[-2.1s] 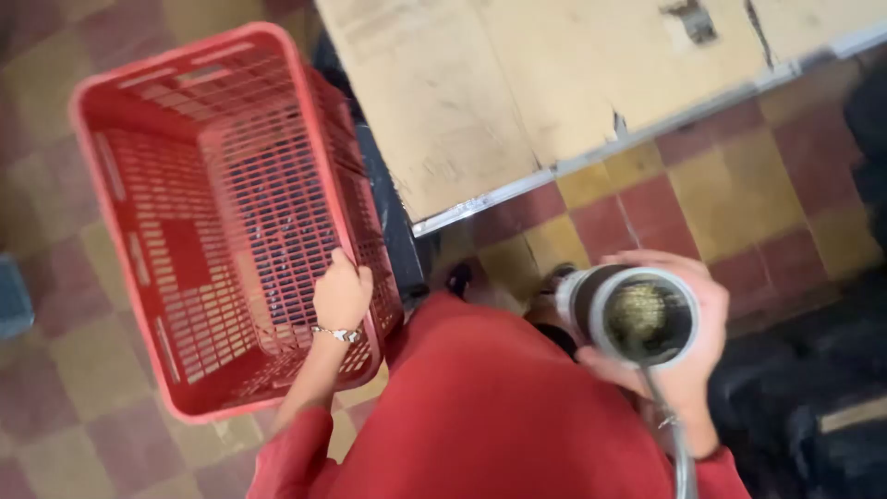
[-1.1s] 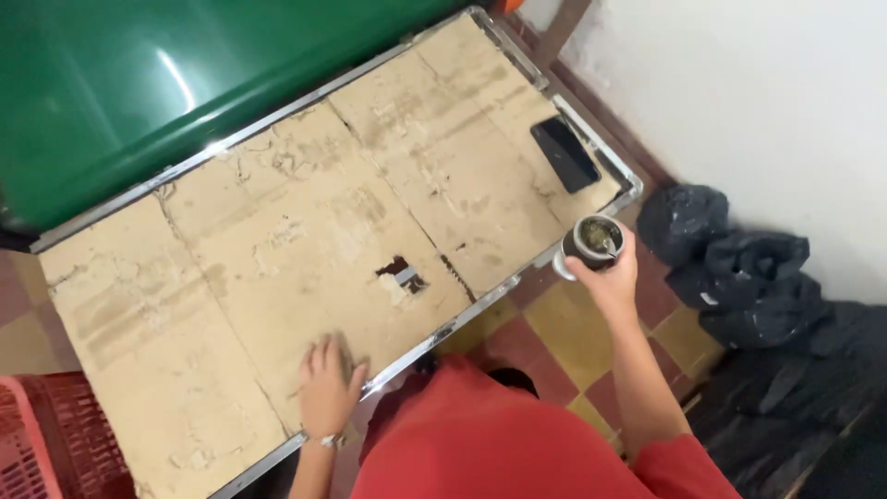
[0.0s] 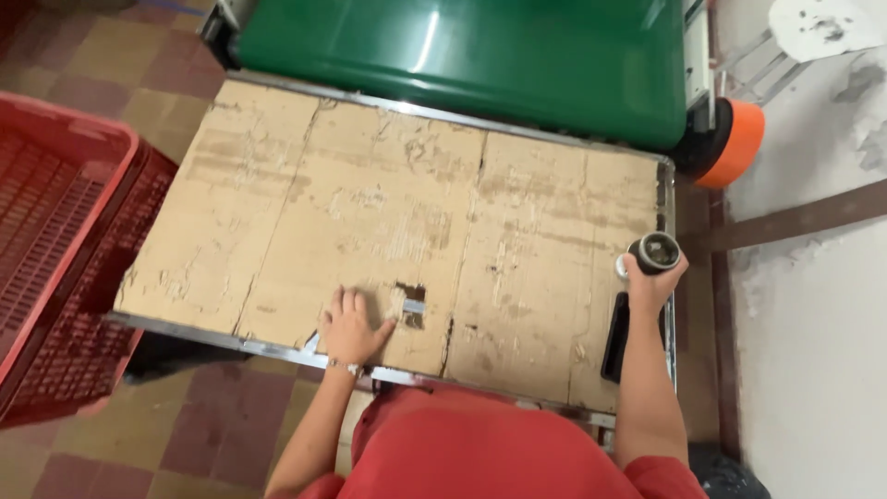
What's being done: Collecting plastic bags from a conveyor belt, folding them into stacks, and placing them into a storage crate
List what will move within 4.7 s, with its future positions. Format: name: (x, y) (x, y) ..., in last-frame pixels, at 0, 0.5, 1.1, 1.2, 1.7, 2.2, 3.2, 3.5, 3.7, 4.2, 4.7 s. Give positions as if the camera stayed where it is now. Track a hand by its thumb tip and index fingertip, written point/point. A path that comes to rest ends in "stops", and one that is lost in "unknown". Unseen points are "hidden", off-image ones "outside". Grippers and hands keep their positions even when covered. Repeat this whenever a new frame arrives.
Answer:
large red plastic crate: (55, 236) (55, 236) (55, 236) (55, 236) outside (4, 254) (73, 155) stops
left hand: (394, 323)/(361, 297) (394, 327)/(359, 299) (138, 404)/(123, 404) outside outside outside (317, 262)/(303, 236) (320, 261)/(306, 239) (323, 260)/(307, 238) (324, 259)/(308, 238) (333, 263)/(314, 240)
right hand: (619, 257)/(668, 247) (642, 310)/(672, 315) (420, 307)/(421, 296) (380, 300)/(381, 291) (90, 293)/(36, 278) (92, 269)/(70, 259) (448, 300)/(470, 276) (449, 296)/(470, 275) (453, 298)/(472, 276) (453, 297)/(470, 276) (451, 304)/(471, 285)

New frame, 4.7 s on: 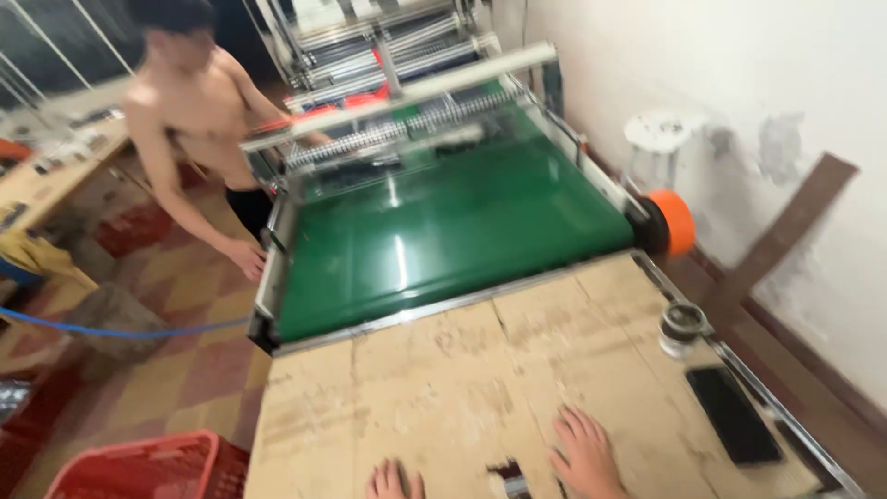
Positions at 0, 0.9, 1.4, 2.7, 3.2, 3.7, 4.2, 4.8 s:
left hand: (419, 468)/(395, 452) (388, 471)/(384, 455) stops
right hand: (547, 450)/(553, 421) (538, 420)/(548, 414) (538, 416)/(547, 414) (715, 435)/(734, 418) (712, 433)/(718, 414) (704, 428)/(728, 412) (540, 415)/(553, 388) (533, 427)/(543, 400)

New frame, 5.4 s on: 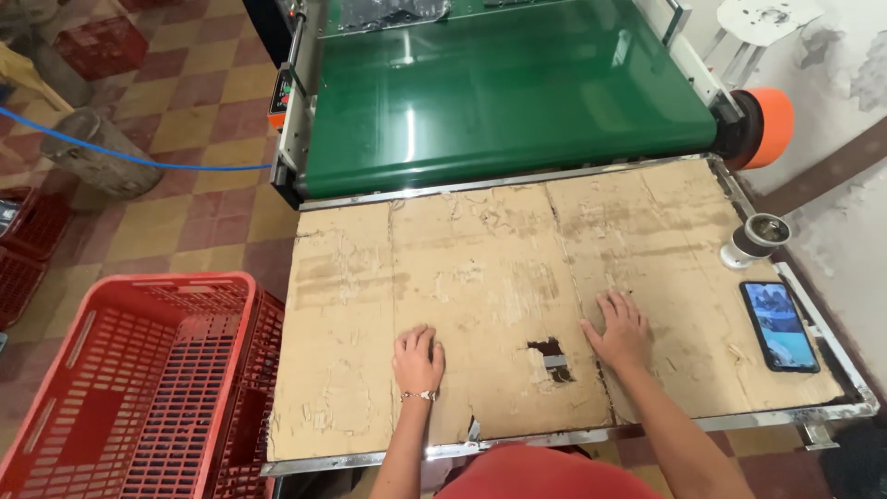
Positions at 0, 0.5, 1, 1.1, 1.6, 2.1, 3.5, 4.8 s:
left hand: (439, 346)/(435, 332) (438, 347)/(434, 334) (438, 345)/(434, 331) (437, 345)/(434, 331) (438, 346)/(434, 332) (438, 346)/(433, 332) (438, 345)/(434, 333) (446, 345)/(436, 364)

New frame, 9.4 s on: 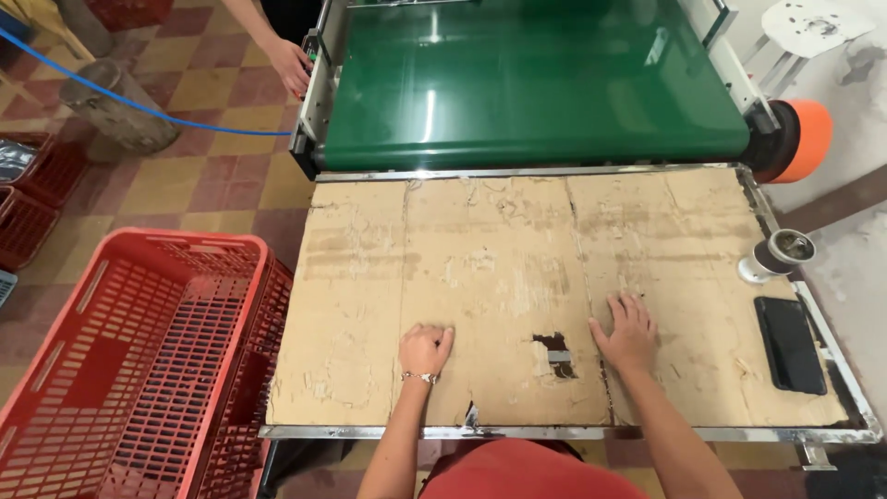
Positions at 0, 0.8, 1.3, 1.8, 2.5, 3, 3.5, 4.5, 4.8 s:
stack of black plastic bags: outside outside outside outside outside outside (439, 127) (414, 269) (413, 260)
stack of black plastic bags: outside outside outside outside outside outside (628, 120) (619, 184) (619, 184)
left hand: (451, 328)/(441, 346) (451, 328)/(440, 346) (451, 328)/(440, 345) (451, 325)/(441, 343) (436, 197)/(440, 204) (413, 167)/(434, 169) (410, 234)/(409, 246) (416, 352)/(414, 349) (420, 398)/(420, 390)
right hand: (590, 319)/(609, 297) (589, 317)/(607, 296) (588, 319)/(606, 295) (587, 317)/(608, 294) (617, 202)/(612, 202) (632, 152)/(612, 164) (604, 246)/(575, 249) (520, 337)/(519, 323) (505, 330)/(514, 316)

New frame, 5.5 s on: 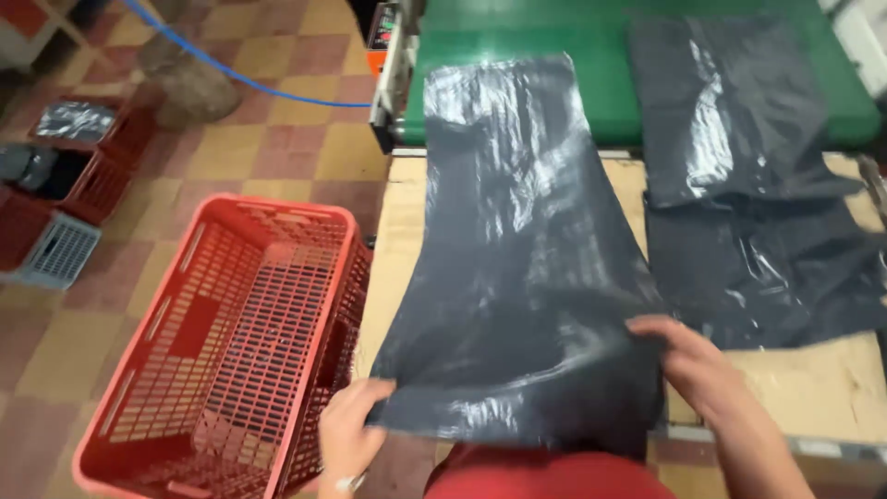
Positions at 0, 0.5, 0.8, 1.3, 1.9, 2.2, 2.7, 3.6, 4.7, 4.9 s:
stack of black plastic bags: (513, 263) (574, 253) (532, 228) (548, 211) (555, 209) (542, 244) (535, 282) (536, 339) (509, 317) (509, 317)
stack of black plastic bags: (741, 187) (741, 187) (741, 187) (741, 187) (741, 187) (741, 187) (741, 187) (741, 187) (806, 220) (842, 288)
left hand: (374, 432)/(393, 390) (390, 327)/(400, 313) (384, 223)/(411, 222) (480, 243)/(473, 225) (487, 239)/(498, 234) (415, 235)/(443, 249) (497, 296)/(479, 259) (436, 328)/(429, 327) (696, 286)/(710, 285) (740, 360)/(741, 359)
right hand: (668, 374)/(634, 332) (735, 367)/(699, 345) (590, 202)/(594, 201) (568, 211)/(591, 198) (560, 175)/(566, 179) (600, 278)/(594, 287) (508, 289)/(514, 252) (541, 373)/(539, 362) (666, 363)/(665, 354) (714, 374)/(708, 367)

